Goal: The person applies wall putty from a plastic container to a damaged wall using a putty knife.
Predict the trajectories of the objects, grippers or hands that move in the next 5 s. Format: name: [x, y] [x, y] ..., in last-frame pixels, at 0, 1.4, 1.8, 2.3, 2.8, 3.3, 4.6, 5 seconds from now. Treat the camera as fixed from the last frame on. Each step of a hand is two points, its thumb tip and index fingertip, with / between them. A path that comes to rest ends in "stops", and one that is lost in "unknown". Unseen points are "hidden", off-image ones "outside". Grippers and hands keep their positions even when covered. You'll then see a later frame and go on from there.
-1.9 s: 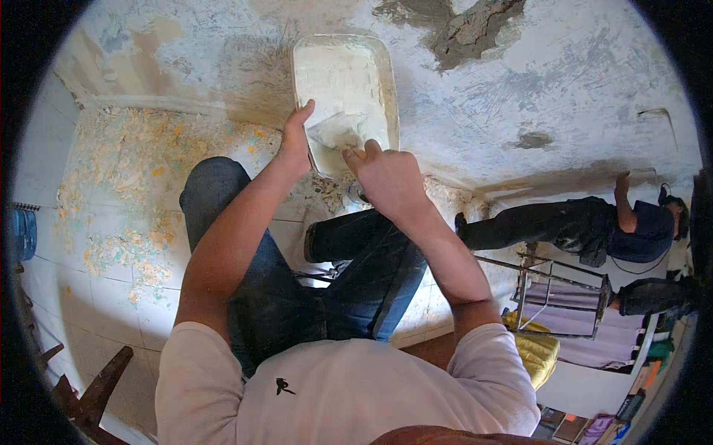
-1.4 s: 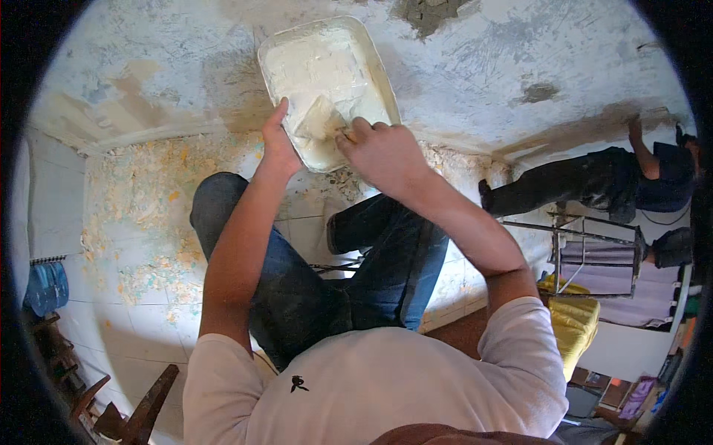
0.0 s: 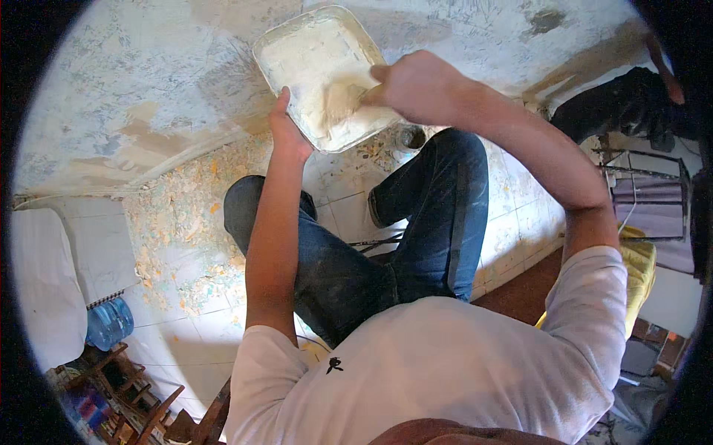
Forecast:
plastic putty container: [323, 78] [289, 105] [296, 109] [297, 112] [295, 118] [305, 118] [261, 106] [270, 112]
putty knife with wooden handle: [354, 98] [323, 123] [350, 129] [322, 139] [315, 158] [338, 146] [357, 151] [306, 159]
left hand: [288, 85]/[311, 80] [258, 115]/[287, 103] [269, 119]/[293, 107] [268, 121]/[293, 111] [264, 128]/[294, 116] [272, 126]/[300, 116] [229, 123]/[254, 105] [244, 125]/[266, 110]
right hand: [394, 100]/[380, 95] [361, 136]/[337, 118] [373, 140]/[364, 125] [353, 150]/[333, 133] [351, 167]/[323, 152] [377, 162]/[348, 150] [370, 172]/[371, 155] [339, 178]/[323, 158]

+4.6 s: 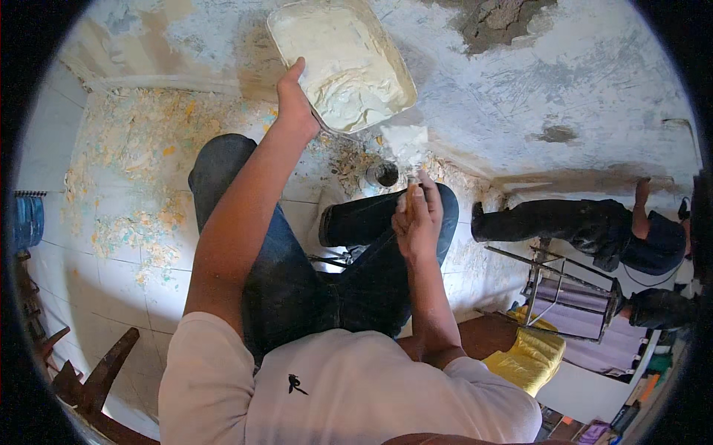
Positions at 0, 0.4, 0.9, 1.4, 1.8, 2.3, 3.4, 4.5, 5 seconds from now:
plastic putty container: [342, 65] [343, 76] [353, 84] [344, 73] [326, 70] [334, 64] [351, 98] [468, 84] [424, 64]
putty knife with wooden handle: [409, 162] [370, 143] [375, 144] [413, 154] [384, 138] [383, 155] [380, 158] [548, 118] [551, 67]
left hand: [303, 57]/[330, 59] [313, 70]/[334, 72] [325, 71]/[348, 78] [305, 67]/[337, 68] [291, 67]/[321, 65] [298, 62]/[327, 62] [337, 90]/[341, 94] [448, 75]/[455, 81] [408, 58]/[414, 64]
right hand: [417, 187]/[416, 172] [394, 179]/[391, 151] [409, 169]/[394, 146] [420, 182]/[421, 162] [400, 182]/[395, 160] [394, 195]/[397, 166] [404, 168]/[389, 159] [552, 142]/[544, 126] [539, 65]/[544, 69]

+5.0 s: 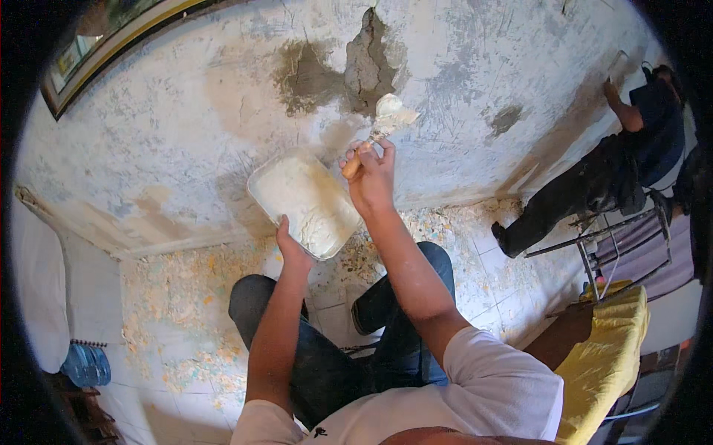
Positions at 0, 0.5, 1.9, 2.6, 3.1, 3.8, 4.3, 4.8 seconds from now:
plastic putty container: [303, 202] [302, 194] [289, 193] [313, 202] [301, 208] [298, 216] [305, 215] [310, 208]
putty knife with wooden handle: [375, 133] [336, 84] [338, 85] [275, 154] [360, 228] [324, 256] [342, 244] [365, 196]
left hand: [285, 212]/[300, 203] [302, 212]/[305, 206] [287, 207]/[291, 204] [281, 210]/[287, 198] [280, 218]/[300, 211] [285, 219]/[289, 214] [289, 217]/[296, 213] [291, 214]/[305, 208]
right hand: [360, 148]/[374, 139] [319, 104]/[335, 92] [303, 105]/[337, 87] [263, 180]/[285, 147] [368, 247]/[369, 231] [338, 263]/[332, 248] [357, 253]/[344, 245] [373, 217]/[373, 197]

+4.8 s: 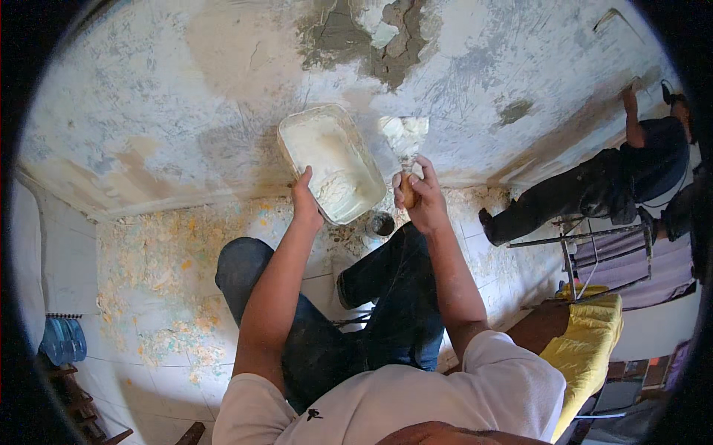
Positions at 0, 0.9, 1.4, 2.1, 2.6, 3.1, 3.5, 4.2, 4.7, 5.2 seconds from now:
plastic putty container: [331, 162] [342, 150] [337, 147] [327, 154] [325, 151] [319, 157] [331, 159] [333, 180] [326, 178] [338, 169]
putty knife with wooden handle: [405, 154] [403, 168] [418, 91] [338, 63] [388, 50] [372, 109] [387, 188] [354, 223] [354, 222] [381, 196]
left hand: [309, 166]/[323, 162] [322, 154]/[333, 151] [317, 151]/[330, 148] [320, 153]/[326, 150] [323, 159]/[325, 156] [312, 168]/[317, 163] [313, 167]/[322, 162] [321, 178]/[322, 174] [321, 177]/[313, 175] [327, 169]/[320, 166]
right hand: [412, 177]/[412, 157] [413, 183]/[405, 171] [401, 106]/[415, 94] [328, 85]/[342, 68] [362, 64]/[389, 50] [352, 135]/[371, 113] [395, 204]/[396, 189] [367, 232]/[361, 227] [367, 230]/[360, 228] [400, 205]/[389, 198]

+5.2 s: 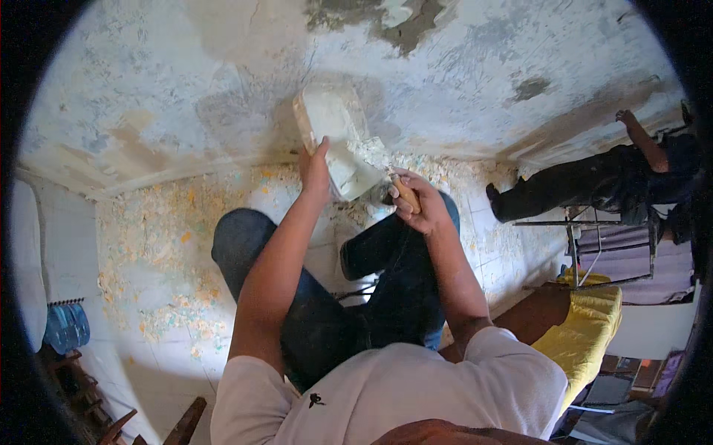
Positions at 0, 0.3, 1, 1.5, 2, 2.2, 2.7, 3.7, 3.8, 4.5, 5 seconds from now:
plastic putty container: [339, 139] [337, 136] [343, 130] [346, 129] [346, 129] [347, 128] [345, 131] [337, 132] [338, 132] [296, 131] [332, 137]
putty knife with wooden handle: [385, 168] [431, 103] [464, 9] outside outside outside outside outside outside outside outside
left hand: [326, 139]/[319, 136] [319, 138]/[325, 136] [325, 131]/[326, 128] [328, 131]/[332, 129] [330, 131]/[332, 131] [333, 132]/[334, 129] [330, 134]/[329, 131] [323, 134]/[319, 128] [324, 133]/[319, 128] [310, 138]/[308, 130] [316, 143]/[324, 140]
right hand: [407, 179]/[395, 171] [429, 128]/[432, 110] [457, 24]/[460, 13] outside outside outside [485, 4]/outside outside outside outside outside

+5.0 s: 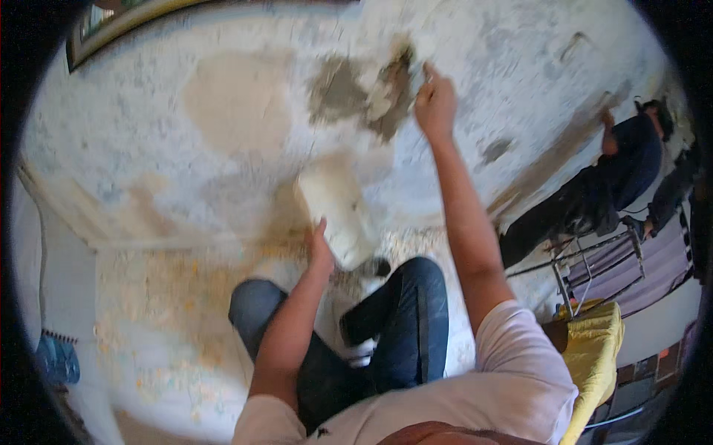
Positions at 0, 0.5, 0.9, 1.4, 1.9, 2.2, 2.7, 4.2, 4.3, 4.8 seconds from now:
plastic putty container: [336, 214] [331, 209] [330, 213] [328, 222] [332, 219] [334, 221] [347, 222] stops
putty knife with wooden handle: [421, 61] [381, 192] [362, 212] [358, 228] [365, 224] [359, 228] [368, 221] [419, 191] [425, 202] [441, 207]
left hand: [325, 219]/[330, 216] [317, 216]/[317, 209] [322, 218]/[318, 213] [325, 223]/[318, 220] [328, 219]/[325, 216] [328, 222]/[324, 218] [341, 224]/[338, 221] stops
right hand: [426, 85]/[425, 63] [389, 207]/[385, 194] [367, 220]/[365, 208] [365, 230]/[363, 230] [371, 229]/[368, 225] [364, 235]/[369, 219] [373, 228]/[376, 214] [415, 207]/[418, 196] [428, 210]/[428, 201] [441, 215]/[443, 209]

